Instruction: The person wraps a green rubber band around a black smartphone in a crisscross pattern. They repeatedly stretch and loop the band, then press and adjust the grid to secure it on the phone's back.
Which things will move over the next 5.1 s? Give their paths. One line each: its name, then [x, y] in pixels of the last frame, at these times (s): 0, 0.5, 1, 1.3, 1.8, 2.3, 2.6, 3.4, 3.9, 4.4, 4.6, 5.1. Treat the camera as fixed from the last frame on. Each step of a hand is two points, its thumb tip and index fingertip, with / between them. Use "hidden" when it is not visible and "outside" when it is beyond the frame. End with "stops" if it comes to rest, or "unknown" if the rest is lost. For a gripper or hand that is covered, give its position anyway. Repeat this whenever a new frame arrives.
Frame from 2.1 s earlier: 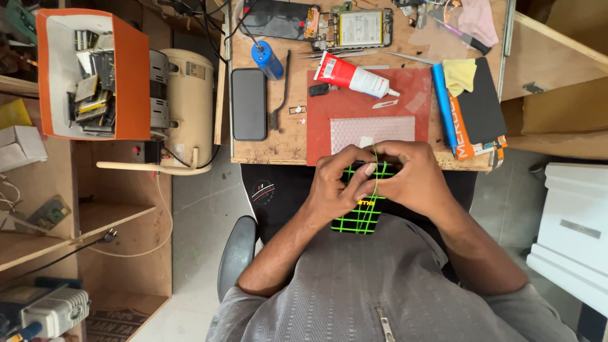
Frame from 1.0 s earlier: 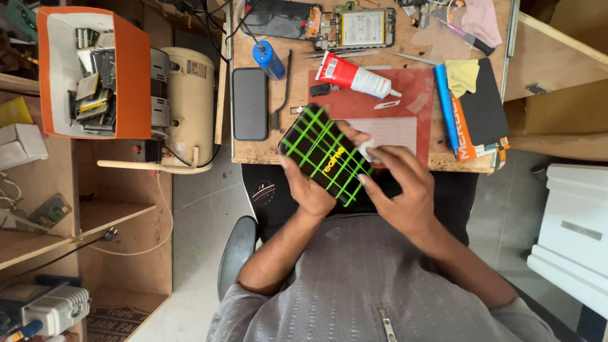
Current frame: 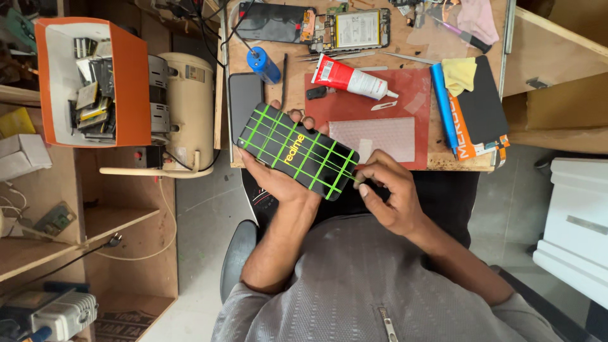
black smartphone with green rubber bands: [297, 152] [308, 153] [309, 154] [310, 154] [308, 158] [311, 159] [350, 170] [358, 142] stops
small SIM card tray: [291, 112] [291, 112] [291, 112] [291, 112] [291, 112] [291, 112] [291, 112] [291, 112] [291, 112] [298, 115] [301, 117] [307, 120]
left hand: [235, 148]/[274, 102] [252, 143]/[290, 105] [255, 145]/[292, 107] [256, 146]/[292, 107] [247, 148]/[290, 107] [246, 149]/[299, 108] [313, 156]/[362, 125] outside [310, 172]/[305, 164] [281, 118]/[280, 109] [279, 115]/[280, 108] [287, 119]/[286, 122]
right hand: [359, 189]/[359, 183] [346, 189]/[348, 184] [350, 193]/[357, 182] [351, 192]/[357, 185] [364, 189]/[372, 177] [372, 197]/[383, 176] [372, 207]/[374, 158] [363, 163]/[357, 119] [326, 131]/[322, 113] [296, 111]/[290, 107] [294, 110]/[290, 106] [315, 124]/[316, 110]

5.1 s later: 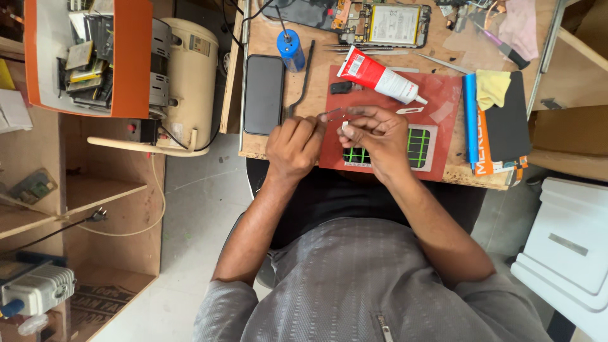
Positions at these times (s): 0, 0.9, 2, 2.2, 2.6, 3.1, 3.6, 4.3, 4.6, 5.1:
black smartphone with green rubber bands: [387, 146] [387, 146] [387, 146] [387, 146] [387, 146] [387, 146] [387, 146] [386, 142] [364, 124] [348, 129]
small SIM card tray: [344, 123] [341, 132] [295, 150] [298, 150] [313, 151] [321, 146] [380, 196] [431, 185] [432, 166] [398, 144]
tiny white SIM card: [321, 121] [321, 121] [311, 132] [309, 134] [316, 148] hidden hidden hidden hidden hidden
left hand: [322, 119]/[321, 122] [335, 135]/[332, 137] [289, 152]/[290, 147] [293, 152]/[295, 146] [309, 152]/[311, 146] [319, 152]/[319, 145] [377, 189]/[371, 168] [386, 162]/[397, 123] [382, 122]/[373, 103] [359, 119]/[346, 114]
right hand: [346, 126]/[348, 111] [346, 134]/[346, 126] [312, 123]/[315, 119] [309, 134]/[310, 129] [320, 146]/[319, 140] [329, 148]/[326, 140] [377, 199]/[376, 179] [431, 189]/[435, 171] [432, 173]/[435, 155] [396, 154]/[402, 132]

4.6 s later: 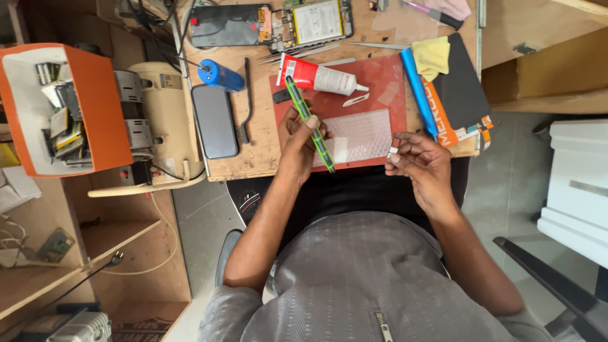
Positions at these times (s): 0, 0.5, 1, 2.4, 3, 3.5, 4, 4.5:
black smartphone with green rubber bands: [310, 124] [301, 132] [301, 134] stops
small SIM card tray: [393, 149] [347, 137] [342, 133] [348, 130] [352, 125] [354, 125] stops
left hand: [320, 121]/[312, 102] [304, 122]/[293, 119] [308, 122]/[291, 120] [313, 122]/[291, 119] [313, 122]/[292, 118] [312, 121]/[292, 117] [311, 124]/[293, 118] [305, 131]/[294, 118]
right hand: [394, 156]/[396, 137] [347, 147]/[349, 124] [342, 141]/[345, 121] [345, 135]/[352, 123] [349, 130]/[355, 117] [355, 132]/[352, 115] [358, 133]/[355, 116] [336, 164]/[337, 157]

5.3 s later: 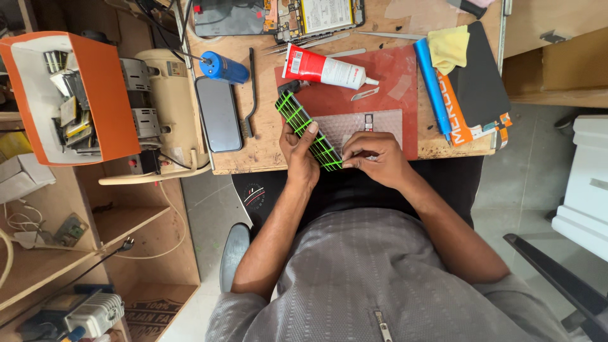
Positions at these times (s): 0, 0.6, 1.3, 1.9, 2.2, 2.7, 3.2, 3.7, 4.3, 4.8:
small SIM card tray: [369, 123] [369, 123] [369, 123] [370, 122] [367, 128] [355, 134] [349, 136] [351, 136] [352, 137] hidden
right hand: [344, 164]/[347, 158] [344, 163]/[346, 159] [344, 165]/[346, 159] [368, 132]/[376, 110] [368, 133]/[370, 118] [356, 140]/[360, 125] [349, 141]/[354, 127] [350, 139]/[360, 131] [352, 140]/[359, 135] [356, 146]/[353, 139]

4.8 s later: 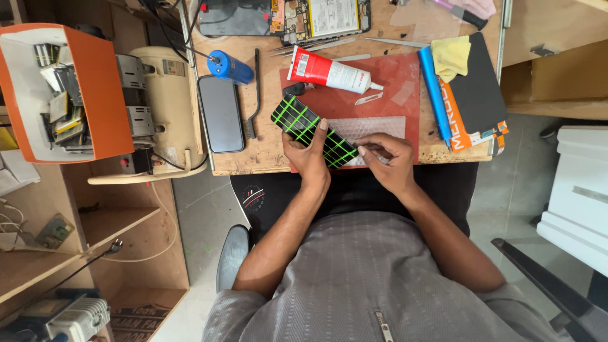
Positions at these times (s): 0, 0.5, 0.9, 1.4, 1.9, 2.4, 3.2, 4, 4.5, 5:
black smartphone with green rubber bands: [314, 132] [314, 133] [314, 132] [317, 131] [315, 131] [326, 120] [344, 113] [347, 111] [356, 107] [359, 108]
left hand: [324, 124]/[304, 119] [323, 126]/[305, 119] [324, 125]/[307, 119] [328, 125]/[310, 118] [328, 124]/[309, 118] [325, 128]/[316, 109] [326, 153]/[325, 122] [324, 150]/[323, 143] [332, 157]/[327, 146] [336, 154]/[334, 149]
right hand: [359, 147]/[357, 141] [356, 157]/[355, 148] [363, 152]/[356, 151] [365, 147]/[355, 148] [356, 155]/[356, 148] [359, 143]/[353, 127] [373, 145]/[368, 122] [374, 149]/[370, 123] [379, 148]/[373, 120] [382, 150]/[378, 121]

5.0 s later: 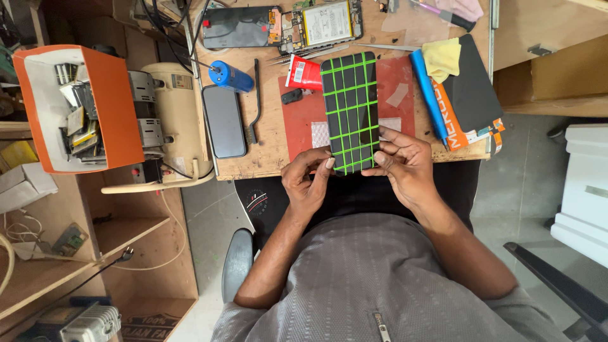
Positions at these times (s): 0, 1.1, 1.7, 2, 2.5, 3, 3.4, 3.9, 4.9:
black smartphone with green rubber bands: [351, 113] [323, 143] [328, 151] [329, 150] [327, 149] [320, 146] [319, 147] [312, 152] [328, 203]
left hand: [330, 158]/[329, 154] [284, 128]/[346, 115] [290, 134]/[351, 127] [293, 134]/[351, 125] [289, 133]/[350, 125] [279, 134]/[335, 114] [278, 136]/[337, 119] [271, 148]/[325, 118] [291, 175]/[352, 171]
right hand: [375, 152]/[371, 125] [364, 175]/[366, 164] [366, 181]/[369, 174] [367, 174]/[370, 169] [365, 174]/[368, 169] [366, 190]/[371, 177] [366, 187]/[370, 181] [352, 208]/[361, 179] [374, 265]/[358, 219]

